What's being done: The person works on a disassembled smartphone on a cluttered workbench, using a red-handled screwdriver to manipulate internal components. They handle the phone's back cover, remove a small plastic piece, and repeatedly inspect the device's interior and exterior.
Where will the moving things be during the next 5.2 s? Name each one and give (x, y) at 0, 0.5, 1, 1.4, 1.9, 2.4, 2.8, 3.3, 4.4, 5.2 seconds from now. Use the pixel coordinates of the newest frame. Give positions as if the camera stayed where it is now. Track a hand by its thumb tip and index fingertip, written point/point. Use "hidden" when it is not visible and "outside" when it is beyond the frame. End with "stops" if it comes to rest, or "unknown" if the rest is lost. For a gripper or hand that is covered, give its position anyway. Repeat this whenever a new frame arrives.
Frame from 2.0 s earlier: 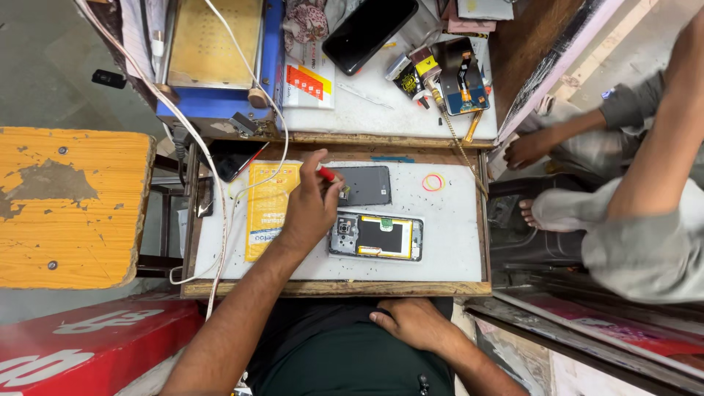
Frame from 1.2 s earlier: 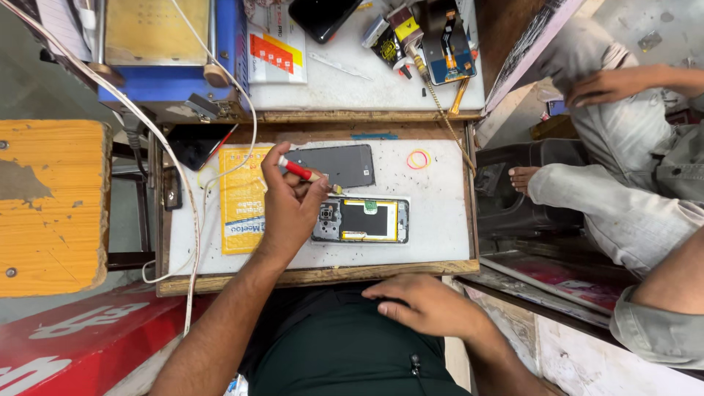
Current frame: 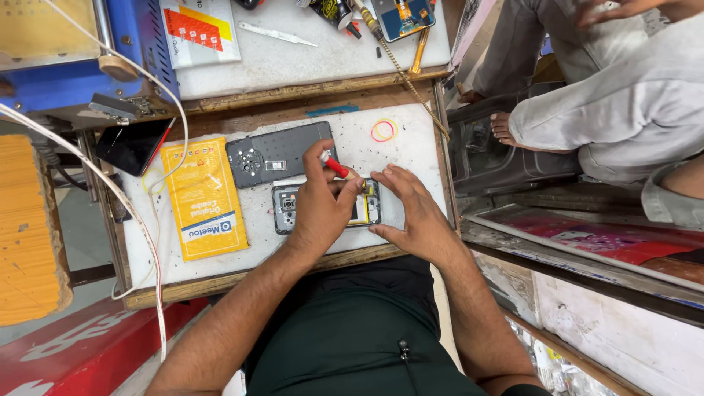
red-handled screwdriver: (341, 172) (342, 171) hidden hidden hidden hidden hidden hidden (191, 170) (215, 167)
left hand: (357, 181)/(330, 145) (355, 181)/(329, 145) (372, 200)/(375, 170) (378, 215)/(410, 197) (381, 204)/(414, 188) (399, 219)/(430, 198) (387, 207)/(422, 196) (386, 206)/(421, 193) (213, 169)/(160, 142) (231, 168)/(182, 134)
right hand: (373, 233)/(386, 172) (372, 232)/(383, 173) (371, 232)/(385, 167) (374, 227)/(382, 175) (377, 228)/(385, 174) (384, 225)/(388, 170) (560, 240)/(512, 161) outside (359, 234)/(345, 220) (298, 165)/(293, 159)

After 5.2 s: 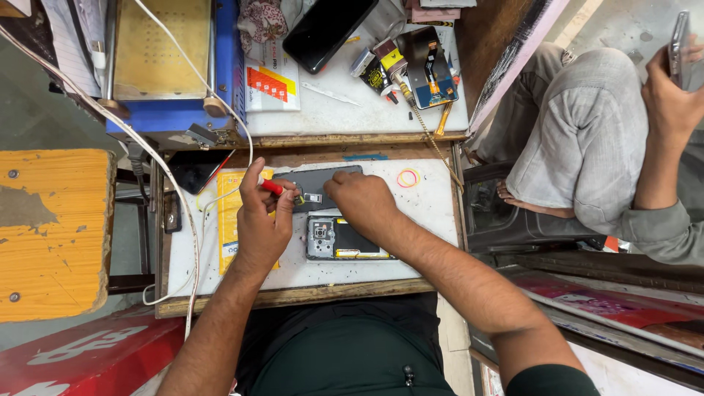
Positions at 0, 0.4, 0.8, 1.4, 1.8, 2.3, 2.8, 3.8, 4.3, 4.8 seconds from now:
red-handled screwdriver: (278, 190) (278, 193) (287, 208) (311, 231) (324, 236) (317, 230) (374, 234) hidden hidden hidden
left hand: (289, 193)/(261, 162) (292, 196)/(263, 165) (301, 210)/(268, 180) (325, 237)/(296, 206) (335, 242)/(318, 213) (332, 235)/(308, 210) (387, 242)/(376, 214) (400, 241)/(432, 232) (399, 249)/(432, 233) (403, 247)/(430, 229)
right hand: (338, 199)/(335, 193) (330, 191)/(338, 185) (342, 212)/(341, 205) (340, 244)/(346, 236) (347, 244)/(348, 236) (359, 256)/(364, 243) outside outside outside (431, 235)/(427, 228)

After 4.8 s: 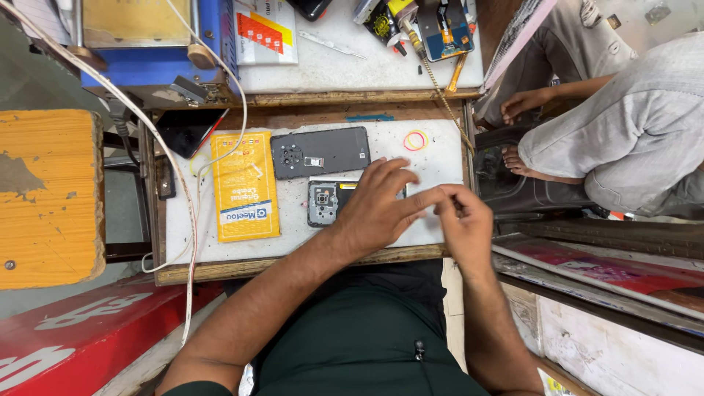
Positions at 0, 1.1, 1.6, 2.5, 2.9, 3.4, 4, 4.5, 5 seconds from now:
red-handled screwdriver: hidden hidden (310, 165) (214, 204) (233, 205) (312, 243) (321, 248) (291, 224) (306, 222)
left hand: (411, 209)/(442, 190) (405, 216)/(434, 205) (320, 168)/(298, 138) (229, 208)/(184, 184) (247, 208)/(207, 184) (324, 250)/(298, 223) (334, 253)/(315, 233) (305, 225)/(281, 208) (314, 225)/(302, 205)
right hand: (440, 197)/(436, 190) (412, 215)/(416, 192) (407, 205)/(406, 190) (337, 159)/(336, 154) (392, 187)/(393, 190) (351, 250)/(354, 244) (345, 254)/(348, 244) (343, 249)/(344, 231) (345, 247)/(344, 234)

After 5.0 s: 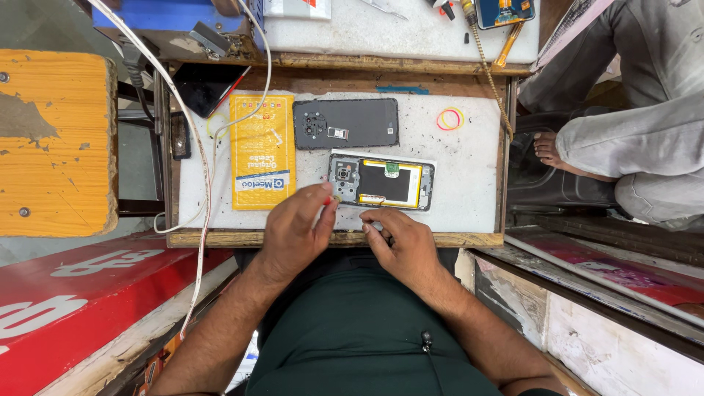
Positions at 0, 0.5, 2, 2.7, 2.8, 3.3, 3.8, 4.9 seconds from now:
red-handled screwdriver: (329, 201) hidden hidden (317, 183) (287, 166) (230, 135) (238, 132) (236, 148)
small SIM card tray: (338, 133) (338, 133) (338, 133) (338, 133) (338, 133) (338, 133) hidden (425, 130)
left hand: (337, 205)/(328, 183) (338, 216)/(365, 198) (337, 211)/(358, 196) (322, 199)/(317, 167) (287, 182)/(285, 151) (229, 175)/(227, 147) (252, 164)/(241, 139) (332, 134)/(336, 129)
right hand: (366, 230)/(366, 216) (402, 217)/(416, 180) (403, 218)/(420, 169) (399, 223)/(412, 176) (399, 219)/(410, 178) (330, 153)/(332, 134) (333, 137)/(337, 135) (438, 134)/(441, 123)

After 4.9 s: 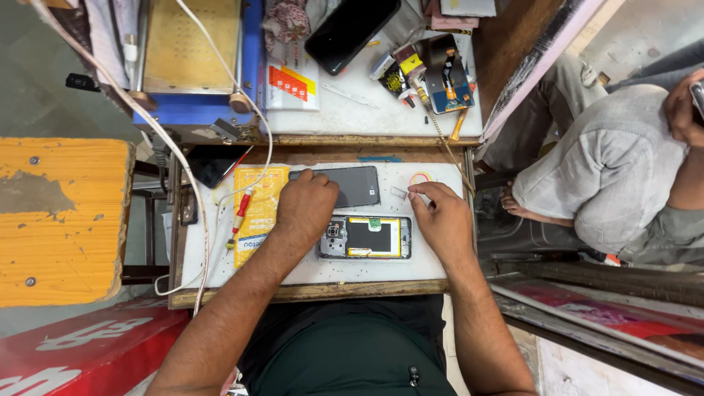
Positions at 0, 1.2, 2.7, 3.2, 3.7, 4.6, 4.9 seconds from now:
dark grey phone back cover: (340, 186) (348, 190) (306, 257) (311, 242) (295, 249) (312, 224) (308, 221)
left hand: (324, 199)/(326, 195) (349, 199)/(351, 185) (302, 256)/(293, 231) (306, 261)/(300, 236) (291, 250)/(280, 227) (310, 239)/(300, 215) (306, 238)/(297, 214)
right hand: (410, 196)/(412, 187) (407, 210)/(409, 194) (329, 217)/(324, 205) (332, 222)/(331, 212) (347, 187)/(352, 186) (324, 200)/(333, 196) (323, 203)/(327, 197)

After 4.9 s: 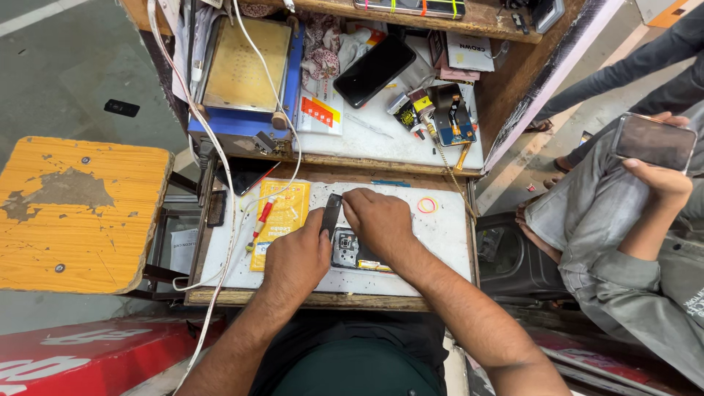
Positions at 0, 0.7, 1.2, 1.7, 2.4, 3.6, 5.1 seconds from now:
dark grey phone back cover: (329, 222) (329, 225) (334, 226) (312, 235) (301, 204) (298, 242) (288, 235)
left hand: (327, 236)/(320, 214) (327, 232)/(321, 210) (331, 233)/(327, 211) (312, 224)/(309, 206) (279, 191)/(323, 184) (322, 233)/(335, 208) (323, 232)/(337, 223)
right hand: (344, 206)/(349, 201) (352, 201)/(353, 195) (357, 201)/(360, 199) (371, 193)/(377, 194) (346, 249)/(335, 243) (338, 244)/(329, 241) (347, 231)/(343, 228)

